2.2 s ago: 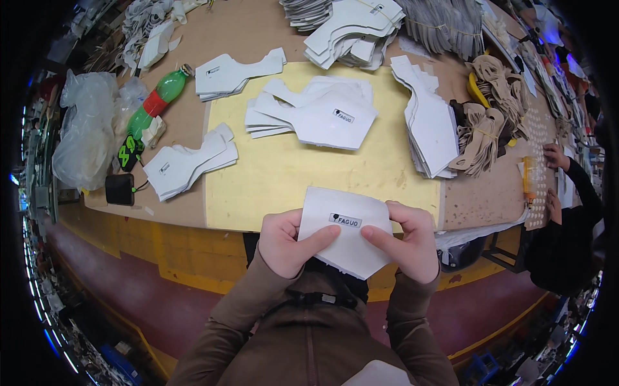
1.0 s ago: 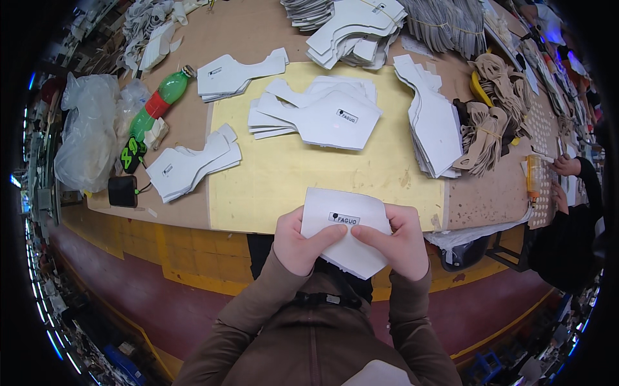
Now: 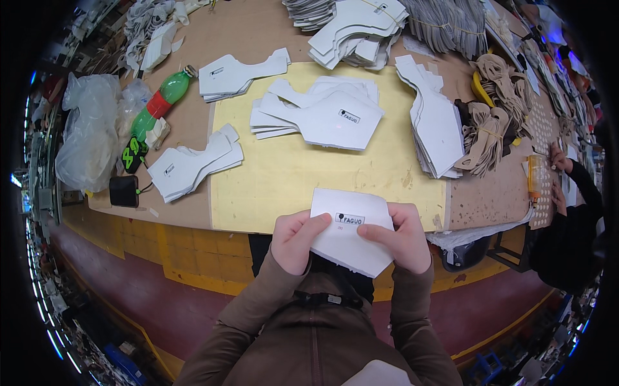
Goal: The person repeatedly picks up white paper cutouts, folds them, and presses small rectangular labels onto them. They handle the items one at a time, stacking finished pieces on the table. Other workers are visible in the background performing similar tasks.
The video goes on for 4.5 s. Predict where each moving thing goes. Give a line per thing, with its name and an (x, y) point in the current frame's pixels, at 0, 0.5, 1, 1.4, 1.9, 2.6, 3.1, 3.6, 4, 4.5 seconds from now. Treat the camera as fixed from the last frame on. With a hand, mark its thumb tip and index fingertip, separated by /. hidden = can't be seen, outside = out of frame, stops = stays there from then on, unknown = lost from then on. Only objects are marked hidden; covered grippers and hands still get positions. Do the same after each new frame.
white cutout with FAGUO label: (352, 231) (353, 243) (346, 199) stops
left hand: (323, 215)/(337, 218) (339, 242)/(341, 230) (324, 220)/(328, 192) (328, 231)/(338, 204) (328, 232)/(339, 204) (328, 231)/(336, 202) (330, 232)/(336, 203) (329, 231)/(336, 203) (328, 235)/(341, 204) (330, 233)/(341, 200)
right hand: (357, 229)/(351, 216) (363, 248)/(361, 234) (364, 222)/(365, 203) (356, 231)/(351, 204) (356, 231)/(353, 203) (357, 229)/(352, 201) (358, 229)/(352, 201) (359, 230)/(352, 201) (361, 231)/(353, 203) (362, 213)/(354, 189)

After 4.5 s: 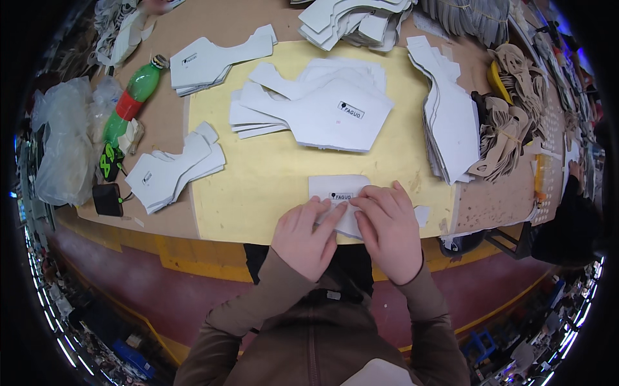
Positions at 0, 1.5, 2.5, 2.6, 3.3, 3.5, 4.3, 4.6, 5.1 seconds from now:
white cutout with FAGUO label: (344, 201) (348, 203) (208, 67) stops
white cutout with FAGUO label: (160, 178) (160, 178) (160, 178) (160, 178) (145, 187) (125, 198) stops
left hand: (329, 237)/(340, 203) (318, 208)/(307, 175) (155, 161)/(135, 154) (155, 168)/(135, 163) (155, 165)/(142, 155) (206, 130)/(197, 113) (204, 136)/(195, 114) (161, 173)/(145, 165) (178, 178)/(147, 170)
right hand: (363, 217)/(355, 192) (375, 183)/(381, 167) (358, 185)/(356, 175) (357, 186)/(354, 177) (349, 179)/(346, 172) (349, 179)/(346, 172) (348, 179)/(345, 172) (348, 178)/(345, 172) (353, 175)/(349, 169)

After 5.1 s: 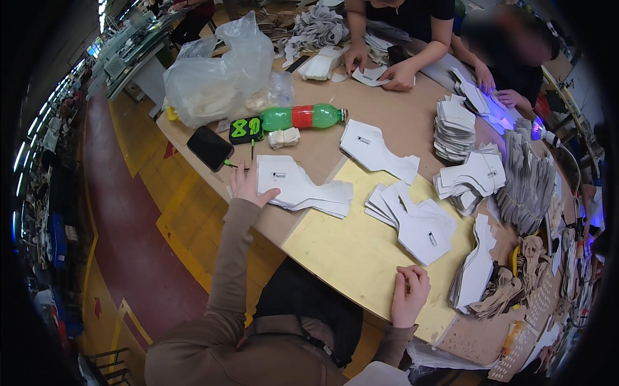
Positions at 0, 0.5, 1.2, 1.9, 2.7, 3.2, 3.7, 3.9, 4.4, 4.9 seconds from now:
white cutout with FAGUO label: (288, 181) (287, 185) (400, 298) (401, 304) (397, 305) (401, 303) (411, 280) (411, 278) (408, 274) (403, 275)
left hand: (275, 191)/(256, 162) (274, 188)/(259, 166) (369, 290)/(375, 260) (381, 303)/(388, 290) (377, 302)/(385, 295) (381, 302)/(384, 293) (374, 285)/(379, 261) (363, 291)/(381, 272) (363, 293)/(389, 278) (362, 263)/(378, 249)
right hand: (400, 276)/(400, 271) (399, 279)/(399, 274) (403, 305)/(409, 302) (390, 310)/(393, 301) (386, 311)/(387, 304) (386, 309)/(391, 301) (403, 297)/(423, 282) (387, 303)/(403, 287) (384, 300)/(397, 283) (387, 294)/(397, 282)

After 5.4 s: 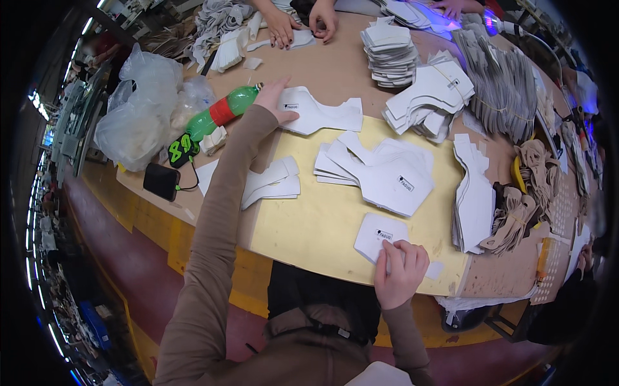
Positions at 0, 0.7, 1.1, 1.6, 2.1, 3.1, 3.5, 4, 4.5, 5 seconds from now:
white cutout with FAGUO label: (308, 112) (308, 117) (306, 119) (305, 118) (291, 114) stops
left hand: (295, 115)/(287, 82) (292, 126)/(287, 90) (287, 127)/(283, 89) (285, 126)/(284, 89) (358, 238)/(373, 225) (365, 270)/(374, 243) stops
right hand: (385, 254)/(389, 244) (385, 254)/(389, 244) (385, 254)/(389, 244) (384, 254)/(388, 245) (382, 255)/(386, 242) (392, 276)/(393, 245) (391, 275)/(392, 246) (389, 268)/(389, 239) (391, 267)/(391, 237) (398, 248)/(410, 233)

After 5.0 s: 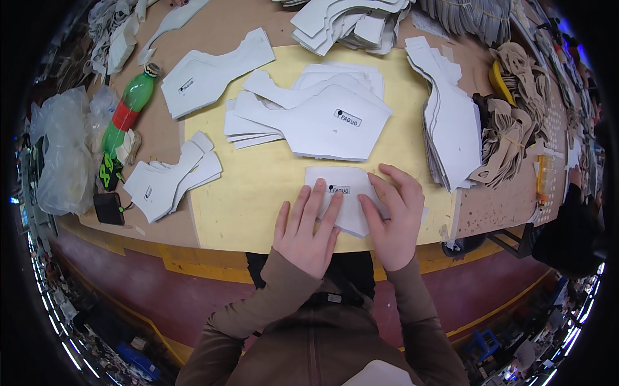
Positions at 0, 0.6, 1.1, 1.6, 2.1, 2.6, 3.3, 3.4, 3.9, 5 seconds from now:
white cutout with FAGUO label: (344, 198) (343, 200) (344, 198) (344, 195) (359, 192) (221, 84) stops
white cutout with FAGUO label: (159, 188) (159, 188) (159, 188) (159, 188) (159, 188) (159, 188) (175, 190) (235, 201) (340, 196) (332, 205)
left hand: (333, 230)/(337, 196) (326, 235)/(333, 198) (324, 229)/(331, 198) (322, 230)/(344, 197) (335, 218)/(306, 174) (185, 115)/(154, 102) (146, 215)/(135, 210) (185, 213)/(170, 202) (303, 222)/(304, 204) (307, 232)/(322, 207)
right hand: (365, 198)/(375, 177) (359, 186)/(367, 181) (358, 186)/(368, 179) (358, 186)/(368, 177) (380, 195)/(386, 194) (399, 183)/(415, 163) (370, 193)/(375, 169) (374, 204)/(383, 165) (406, 221)/(413, 200) (346, 219)/(337, 205)

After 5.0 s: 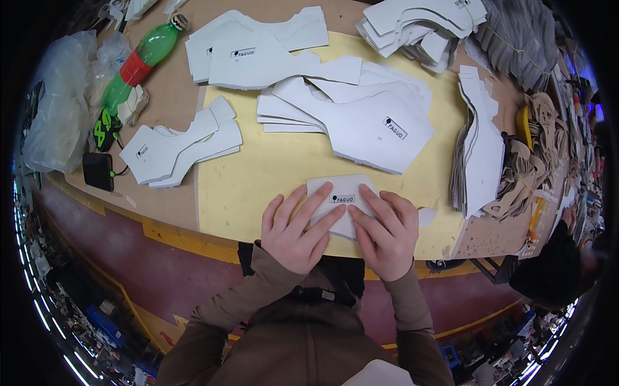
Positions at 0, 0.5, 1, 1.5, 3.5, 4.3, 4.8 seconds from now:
white cutout with FAGUO label: (257, 61) (257, 61) (266, 41) (185, 1) (239, 47) stops
white cutout with FAGUO label: (345, 206) (345, 201) (344, 198) (345, 195) (376, 234) (372, 226) (370, 225)
left hand: (317, 230)/(339, 208) (240, 167)/(232, 132) (240, 67)/(256, 46) (187, 44)/(193, 25) (333, 261)/(341, 258) (325, 257)/(331, 255) (318, 258)/(330, 254)
right hand: (359, 224)/(355, 209) (358, 222)/(355, 207) (359, 215)/(372, 185) (358, 213)/(368, 185) (344, 261)/(348, 260) (341, 255)/(342, 253) (338, 253)/(338, 252)

